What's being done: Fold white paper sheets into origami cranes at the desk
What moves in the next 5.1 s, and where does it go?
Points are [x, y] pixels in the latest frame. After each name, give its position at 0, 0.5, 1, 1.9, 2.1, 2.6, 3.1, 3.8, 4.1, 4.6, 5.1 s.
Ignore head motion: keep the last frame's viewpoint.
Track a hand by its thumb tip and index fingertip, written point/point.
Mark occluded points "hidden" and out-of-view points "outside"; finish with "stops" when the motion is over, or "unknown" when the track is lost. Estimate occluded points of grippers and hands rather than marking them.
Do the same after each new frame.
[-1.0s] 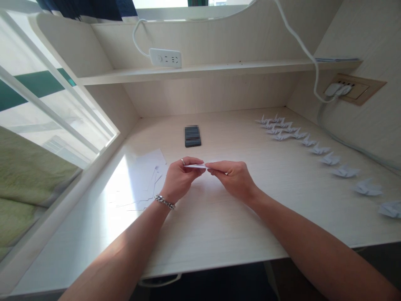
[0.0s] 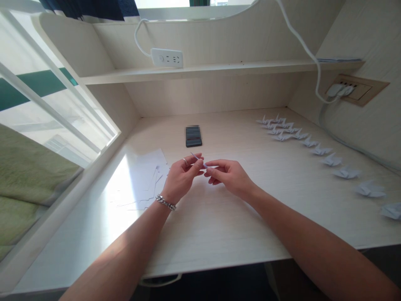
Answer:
folded white origami paper: [202, 163] [203, 162] [206, 163] [204, 163] [199, 163] [196, 166] [197, 166] [214, 168] [216, 173] [217, 173] [212, 165]
left hand: [204, 161]/[204, 157] [204, 161]/[204, 156] [208, 166]/[206, 156] [209, 168]/[209, 160] [204, 166]/[203, 155] [201, 165]/[200, 155] [198, 166]/[200, 154] [208, 163]/[209, 161] [214, 170]/[211, 167] [215, 172]/[212, 168] [207, 164]/[204, 164]
right hand: [207, 169]/[203, 165] [208, 165]/[204, 166] [211, 170]/[207, 168] [214, 169]/[205, 163] [209, 172]/[202, 159] [209, 172]/[199, 159] [209, 172]/[200, 159] [213, 168]/[210, 165] [213, 170]/[213, 170] [215, 172]/[214, 171] [212, 169]/[209, 163]

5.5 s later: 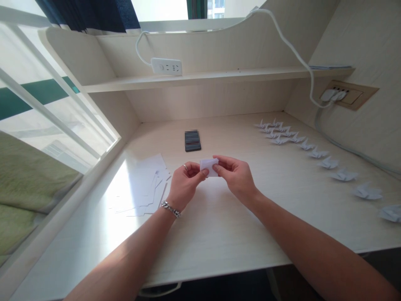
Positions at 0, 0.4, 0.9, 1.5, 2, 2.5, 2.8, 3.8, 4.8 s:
folded white origami paper: [209, 167] [210, 172] [209, 171] [210, 175] [211, 176] [209, 175] [210, 175] [212, 171] [216, 166]
left hand: [210, 170]/[204, 170] [210, 172]/[207, 164] [209, 170]/[207, 163] [211, 173]/[208, 168] [212, 174]/[207, 170] [210, 173]/[209, 166] [211, 174]/[207, 165] [218, 180]/[214, 179] [216, 176]/[212, 178]
right hand: [212, 166]/[211, 156] [212, 167]/[209, 157] [212, 166]/[210, 160] [211, 168]/[209, 163] [209, 170]/[210, 162] [211, 169]/[208, 165] [209, 169]/[209, 166] [214, 163]/[218, 159] [220, 158]/[225, 156]

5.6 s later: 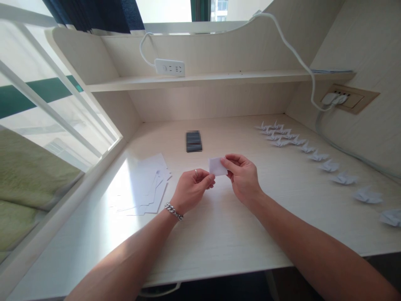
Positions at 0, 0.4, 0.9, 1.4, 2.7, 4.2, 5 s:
folded white origami paper: [217, 166] [212, 170] [210, 172] [210, 175] [212, 173] [207, 170] [208, 172]
left hand: [216, 175]/[214, 182] [217, 175]/[211, 181] [215, 173]/[210, 177] [212, 172]/[205, 177] [205, 165]/[202, 178] [207, 167]/[204, 172] [211, 169]/[207, 175]
right hand: [222, 158]/[227, 157] [215, 164]/[220, 161] [213, 165]/[217, 160] [211, 169]/[216, 163] [213, 168]/[219, 162] [203, 174]/[212, 180] [210, 166]/[213, 171]

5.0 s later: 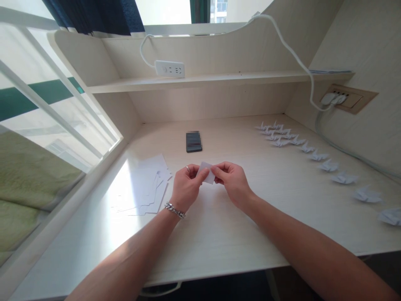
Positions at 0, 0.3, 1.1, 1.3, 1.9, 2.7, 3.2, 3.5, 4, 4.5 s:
left hand: [211, 169]/[206, 175] [209, 169]/[205, 173] [206, 166]/[203, 172] [204, 165]/[201, 170] [212, 176]/[205, 182] [210, 173]/[207, 174] [200, 165]/[198, 170] [211, 173]/[208, 173] [206, 169]/[202, 170] [204, 170]/[200, 170]
right hand: [210, 166]/[213, 171] [207, 170]/[210, 176] [210, 167]/[210, 172] [204, 173]/[209, 178] [212, 170]/[211, 175] [213, 172]/[213, 176] [215, 167]/[215, 173] [217, 163]/[217, 168] [208, 177]/[214, 186] [209, 176]/[212, 178]

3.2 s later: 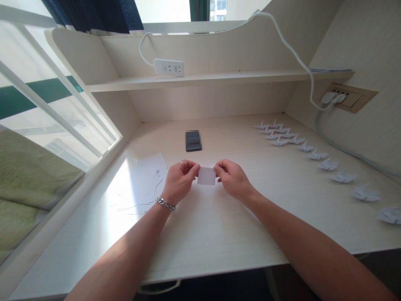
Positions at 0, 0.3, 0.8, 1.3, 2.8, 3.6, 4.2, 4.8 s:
folded white origami paper: [206, 176] [209, 170] [206, 169] [206, 175] [205, 183] [204, 184] [204, 183] [200, 185]
left hand: [199, 164]/[197, 169] [211, 172]/[207, 172] [206, 168]/[202, 169] [203, 169]/[200, 169] [203, 176]/[202, 178] [202, 178]/[201, 180] stops
right hand: [215, 166]/[215, 172] [217, 162]/[217, 167] [208, 176]/[213, 185] [209, 175]/[212, 177] [205, 174]/[203, 179] [204, 174]/[205, 178] [205, 176]/[206, 178] [201, 177]/[205, 181]

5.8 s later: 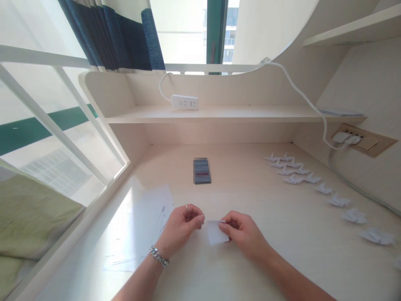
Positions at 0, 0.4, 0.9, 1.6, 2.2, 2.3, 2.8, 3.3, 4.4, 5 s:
folded white origami paper: [217, 232] [216, 235] [220, 234] [219, 240] [219, 243] [220, 243] [221, 239] stops
left hand: [206, 217]/[204, 221] [213, 225]/[212, 226] [219, 232]/[218, 222] [219, 234]/[218, 231] [217, 233]/[218, 232] [217, 234]/[219, 234] [216, 233]/[218, 229] [221, 229]/[217, 225] [220, 225]/[217, 221] [219, 224]/[216, 220]
right hand: [218, 224]/[222, 230] [217, 228]/[220, 232] [222, 228]/[225, 228] [220, 237]/[219, 231] [224, 239]/[221, 230] [226, 230]/[220, 232] [221, 233]/[219, 232] [222, 230]/[217, 229] [220, 231]/[220, 229] [220, 237]/[222, 230]

